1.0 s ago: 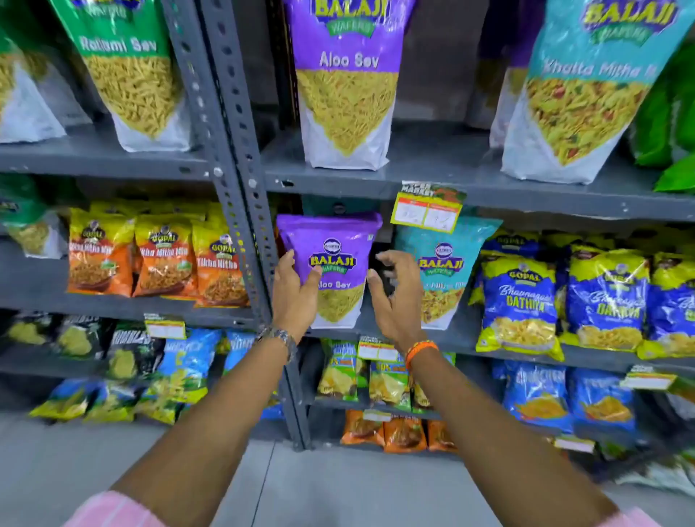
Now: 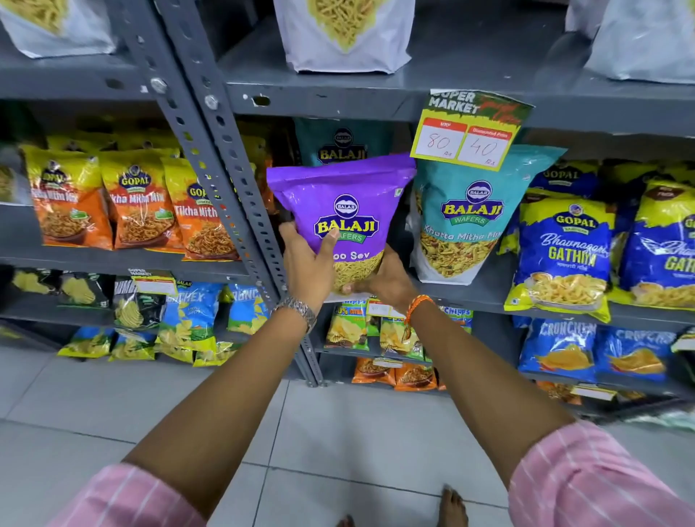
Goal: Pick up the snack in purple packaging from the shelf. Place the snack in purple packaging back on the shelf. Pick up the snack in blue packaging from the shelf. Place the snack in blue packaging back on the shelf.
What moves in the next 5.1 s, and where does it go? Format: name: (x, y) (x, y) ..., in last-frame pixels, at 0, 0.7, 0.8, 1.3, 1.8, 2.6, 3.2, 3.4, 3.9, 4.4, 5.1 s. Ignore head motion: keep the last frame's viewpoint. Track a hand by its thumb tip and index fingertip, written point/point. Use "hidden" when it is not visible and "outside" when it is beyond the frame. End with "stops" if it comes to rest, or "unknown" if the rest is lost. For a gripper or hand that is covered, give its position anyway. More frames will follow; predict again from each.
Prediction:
purple Balaji Aloo Sev packet: (342, 228) (382, 188) (451, 105) outside outside outside stops
teal-blue Balaji Khatta Mitha Mix packet: (649, 35) (649, 35) (649, 35) (649, 35) (649, 35) outside outside outside (589, 157) (350, 265) (343, 207)
left hand: (335, 231)/(311, 226) (369, 180)/(297, 159) (431, 84)/(344, 56) outside outside outside outside outside (551, 307)/(494, 207) (359, 331)/(321, 290) (337, 265)/(315, 236)
right hand: (342, 293)/(357, 248) (388, 325)/(426, 227) (433, 284)/(479, 180) (551, 17)/outside (524, 2)/outside outside outside outside outside (374, 265)/(376, 235) (361, 206)/(366, 188)

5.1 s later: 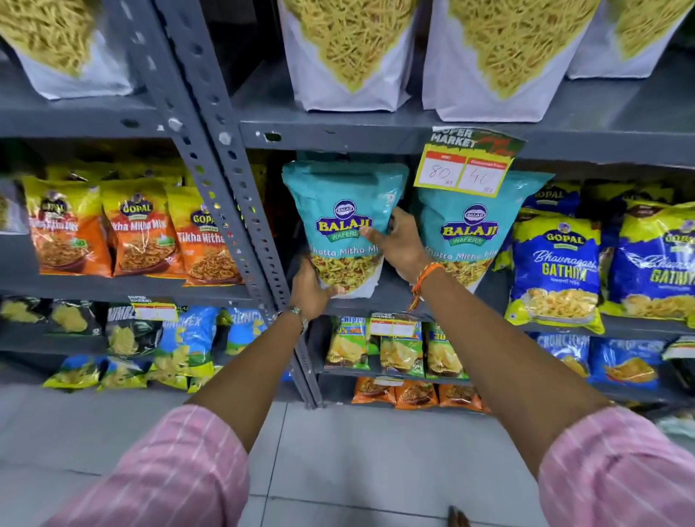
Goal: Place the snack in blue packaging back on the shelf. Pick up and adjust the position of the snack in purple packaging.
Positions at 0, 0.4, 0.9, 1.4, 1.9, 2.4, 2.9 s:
purple Balaji Aloo Sev packet: (507, 27) (507, 27) (507, 27) (507, 27) outside outside outside
left hand: (341, 287)/(317, 259) (338, 290)/(316, 260) (347, 303)/(310, 260) (468, 122)/(415, 48) (509, 100)/(440, 40) outside/(613, 25) outside/(629, 23)
right hand: (363, 230)/(368, 212) (360, 232)/(367, 215) (380, 269)/(403, 239) (603, 25)/outside outside outside outside

